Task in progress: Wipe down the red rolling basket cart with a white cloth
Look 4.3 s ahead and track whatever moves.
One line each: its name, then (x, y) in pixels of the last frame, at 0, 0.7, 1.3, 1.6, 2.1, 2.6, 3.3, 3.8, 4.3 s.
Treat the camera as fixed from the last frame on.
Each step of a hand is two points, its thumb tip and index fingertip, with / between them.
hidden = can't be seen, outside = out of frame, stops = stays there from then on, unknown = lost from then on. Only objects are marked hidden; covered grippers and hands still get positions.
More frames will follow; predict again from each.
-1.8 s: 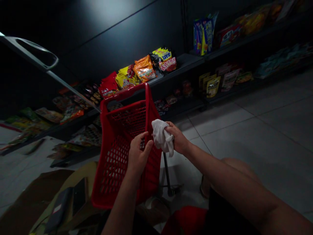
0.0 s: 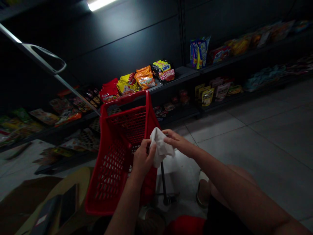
red rolling basket cart: (125, 153) (125, 153) (126, 150) (128, 148) (128, 146) stops
white cloth: (160, 146) (156, 150) (155, 152) (154, 178) (156, 189) (161, 208) (159, 180) (158, 178) (158, 172)
left hand: (154, 145)/(154, 143) (150, 143)/(147, 139) (145, 145)/(145, 138) (145, 144)/(146, 138) stops
right hand: (164, 140)/(161, 135) (154, 146)/(153, 131) (154, 148)/(155, 139) (152, 169)/(147, 160) (151, 179)/(144, 172) (152, 203)/(144, 195) (148, 173)/(150, 176) (148, 166)/(150, 167) (151, 159)/(152, 159)

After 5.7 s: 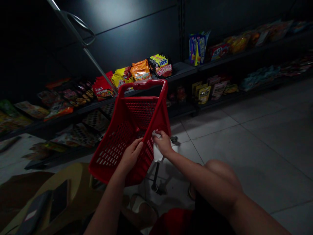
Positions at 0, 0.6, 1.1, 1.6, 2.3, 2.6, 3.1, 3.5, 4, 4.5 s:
white cloth: (157, 149) (159, 149) (161, 142) (161, 141) (163, 139) (156, 156) (157, 152) (157, 148) (160, 147) (154, 160)
right hand: (155, 136)/(156, 132) (155, 135)/(155, 132) (159, 130)/(158, 130) (159, 131)/(160, 130) (161, 128)/(160, 129) (150, 141)/(151, 141) (151, 140)/(152, 139) (154, 137)/(155, 135) (158, 135)/(157, 133) (153, 146)/(152, 143)

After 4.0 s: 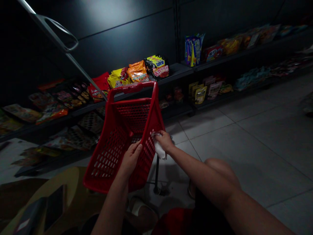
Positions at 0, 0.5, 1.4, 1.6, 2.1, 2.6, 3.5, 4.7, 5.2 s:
white cloth: (159, 147) (153, 161) (156, 154) (157, 152) (156, 155) (151, 164) (153, 165) (151, 174) (152, 173)
right hand: (157, 135)/(156, 133) (152, 147)/(151, 143) unknown

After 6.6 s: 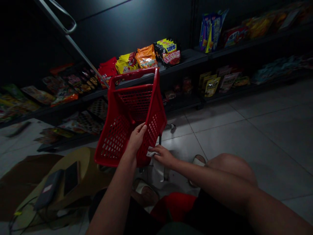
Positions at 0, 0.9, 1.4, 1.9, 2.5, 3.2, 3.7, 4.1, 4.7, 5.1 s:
white cloth: (156, 163) (155, 163) (159, 154) (161, 159) (158, 151) (158, 150) (158, 150) (159, 148) (163, 146) (166, 143)
left hand: (146, 126)/(147, 123) (146, 126)/(146, 124) (145, 127)/(146, 124) (145, 127)/(145, 124) (145, 128)/(145, 125) (144, 131)/(144, 128) (143, 133)/(143, 130) (143, 135)/(143, 131) stops
right hand: (156, 157)/(149, 152) (154, 156)/(150, 149) (157, 150)/(151, 144) (156, 150)/(152, 147) (157, 146)/(153, 141) (157, 148)/(153, 140) (156, 147)/(152, 140) (158, 144)/(154, 138) (160, 140)/(158, 136) (163, 137)/(161, 132)

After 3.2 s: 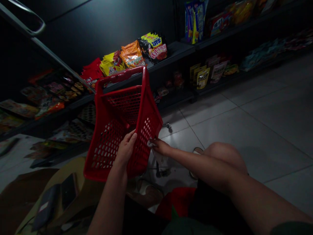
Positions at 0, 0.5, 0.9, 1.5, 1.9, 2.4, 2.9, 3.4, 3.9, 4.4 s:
red rolling basket cart: (124, 125) (125, 125) (126, 126) (126, 127) (127, 126) (126, 127) (128, 128) stops
white cloth: (155, 150) (155, 150) (155, 147) (159, 145) (162, 142) (161, 139) (161, 138) (163, 139) (163, 138) (164, 135)
left hand: (136, 134)/(137, 130) (136, 136)/(136, 132) (136, 138)/(137, 134) (136, 139)/(137, 135) (136, 140)/(138, 135) (137, 141)/(138, 136) (137, 142)/(138, 137) (136, 144)/(138, 138) stops
right hand: (154, 148)/(149, 141) (153, 147)/(148, 141) (154, 144)/(150, 138) (156, 140)/(153, 136) (159, 136)/(156, 132) (159, 135)/(156, 129) (160, 133)/(157, 127) (161, 134)/(158, 129) (162, 131)/(160, 126) (163, 128)/(161, 124)

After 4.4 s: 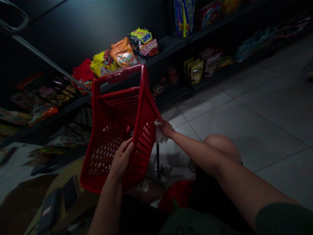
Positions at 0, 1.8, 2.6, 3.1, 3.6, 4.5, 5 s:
red rolling basket cart: (122, 129) (121, 127) (120, 126) (121, 124) (120, 123) (121, 120) (121, 118)
white cloth: (160, 132) (160, 137) (161, 140) (159, 143) (158, 149) (157, 160) (153, 168)
left hand: (133, 143)/(134, 138) (132, 140)/(133, 135) (132, 139)/(134, 134) (132, 137)/(133, 132) (131, 135)/(132, 131) (132, 133)/(133, 129) (132, 132)/(133, 128)
right hand: (159, 125)/(157, 121) (160, 133)/(155, 128) (159, 137)/(153, 132) (156, 141)/(152, 137) (156, 143)/(151, 140) (156, 156)/(148, 154) (154, 167)/(145, 165)

